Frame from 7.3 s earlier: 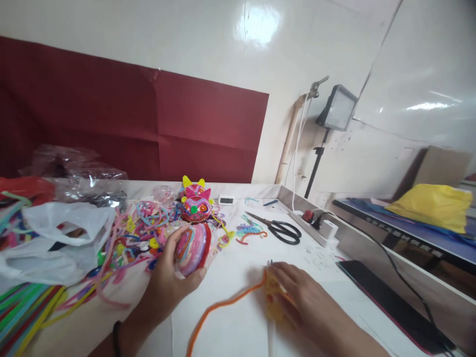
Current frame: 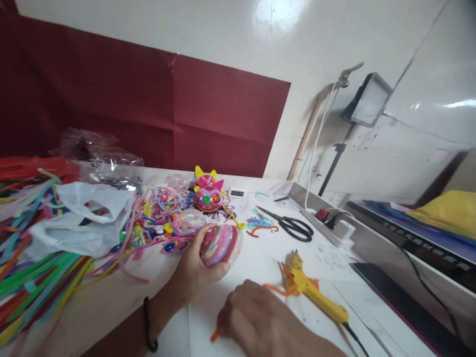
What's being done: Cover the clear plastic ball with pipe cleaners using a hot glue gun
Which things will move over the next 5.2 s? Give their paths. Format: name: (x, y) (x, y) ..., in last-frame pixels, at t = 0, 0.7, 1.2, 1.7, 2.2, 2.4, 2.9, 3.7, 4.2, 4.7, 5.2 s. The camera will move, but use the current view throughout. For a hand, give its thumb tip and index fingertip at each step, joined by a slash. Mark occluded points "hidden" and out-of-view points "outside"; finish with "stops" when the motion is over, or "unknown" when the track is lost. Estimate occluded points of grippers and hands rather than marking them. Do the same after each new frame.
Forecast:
ball wrapped in colorful pipe cleaners: (222, 246) (227, 255) (228, 257) (228, 256) (226, 258) (226, 256) (227, 260) (228, 264) (231, 270) (235, 276) (238, 288)
orange pipe cleaner: (266, 289) (244, 273) (244, 275) (242, 275) (240, 274) (240, 274) (245, 271) (245, 276) (248, 285) (251, 293) (258, 303)
left hand: (225, 262)/(217, 227) (231, 276)/(226, 235) (230, 279)/(227, 238) (232, 277)/(226, 239) (230, 274)/(225, 239) (231, 273)/(225, 237) (231, 273)/(225, 238) (229, 280)/(230, 241) (232, 289)/(232, 247) (235, 299)/(239, 251) (234, 317)/(247, 263)
right hand: (221, 321)/(221, 335) (253, 271)/(242, 277) (252, 272)/(243, 282) (254, 273)/(247, 284) (250, 272)/(239, 281) (252, 272)/(242, 276) (258, 262)/(254, 266) (259, 260)/(259, 266) (258, 268)/(261, 271) (260, 272)/(262, 277) (262, 290)/(271, 286)

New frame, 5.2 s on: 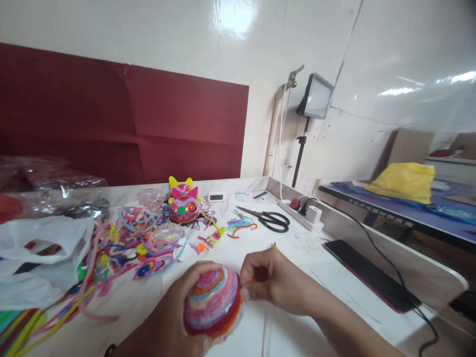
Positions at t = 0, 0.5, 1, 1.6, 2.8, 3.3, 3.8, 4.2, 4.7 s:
ball wrapped in colorful pipe cleaners: (213, 301) (215, 304) (216, 309) (219, 312) (221, 307) (217, 289) (212, 292) (207, 281) (206, 281)
yellow hot glue gun: (287, 280) (287, 280) (287, 280) (287, 280) (287, 280) (287, 280) (287, 280) (287, 280) (279, 273)
orange pipe cleaner: (234, 311) (234, 321) (239, 327) (262, 350) (261, 349) (249, 336) (230, 310) (247, 298) (257, 302)
left hand: (211, 334)/(221, 273) (205, 339)/(222, 276) (208, 346)/(217, 272) outside/(223, 273) (211, 342)/(221, 270) (222, 308)/(212, 259) (220, 314)/(217, 266) (213, 300)/(210, 259) (211, 298)/(206, 255)
right hand: (234, 299)/(245, 291) (242, 308)/(243, 270) (243, 309)/(234, 264) (243, 300)/(237, 272) (244, 295)/(239, 271) (226, 297)/(238, 264) (229, 286)/(230, 272) (243, 307)/(238, 295) (304, 288)/(280, 270)

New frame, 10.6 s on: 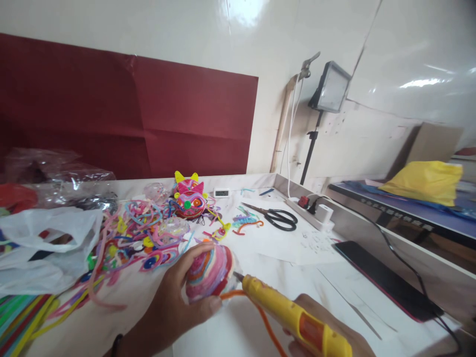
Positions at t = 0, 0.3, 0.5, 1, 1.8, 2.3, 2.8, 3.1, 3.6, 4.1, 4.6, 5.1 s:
ball wrapped in colorful pipe cleaners: (211, 275) (211, 275) (210, 275) (212, 279) (213, 283) (211, 284) (211, 285) (212, 289) (214, 300) (217, 321) (221, 328) (225, 315)
yellow hot glue gun: hidden (298, 294) (279, 267) (270, 264) (265, 249) stops
orange pipe cleaner: (263, 314) (264, 316) (266, 313) (257, 319) (242, 309) (240, 287) (240, 283) (248, 280) (254, 284) (247, 331) (247, 352) (252, 335)
left hand: (214, 295)/(208, 249) (217, 295)/(211, 250) (212, 297)/(209, 251) (213, 308)/(211, 253) (212, 319)/(211, 253) (215, 316)/(215, 256) (213, 314)/(213, 255) (211, 320)/(212, 257) (212, 332)/(218, 264) outside/(225, 284) outside/(235, 295) (209, 356)/(230, 276)

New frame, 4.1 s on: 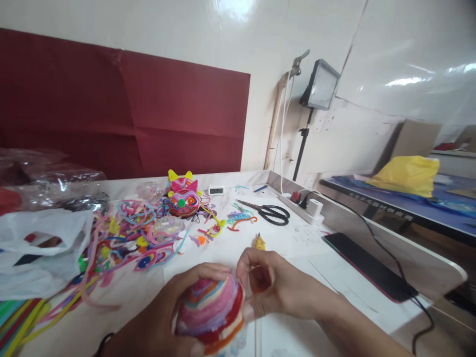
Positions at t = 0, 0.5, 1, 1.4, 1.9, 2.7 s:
ball wrapped in colorful pipe cleaners: (210, 313) (214, 320) (219, 307) (215, 289) (208, 288) (205, 278)
orange pipe cleaner: (239, 321) (239, 340) (245, 325) (228, 305) (226, 296) (241, 291)
left hand: (205, 353)/(218, 278) outside/(228, 288) (203, 346)/(223, 271) (211, 316)/(220, 266) (213, 310)/(214, 265) (205, 298)/(209, 256)
right hand: (238, 331)/(242, 285) (250, 353)/(227, 278) (245, 330)/(238, 258) (231, 307)/(238, 255) (216, 310)/(226, 256) (246, 289)/(238, 286)

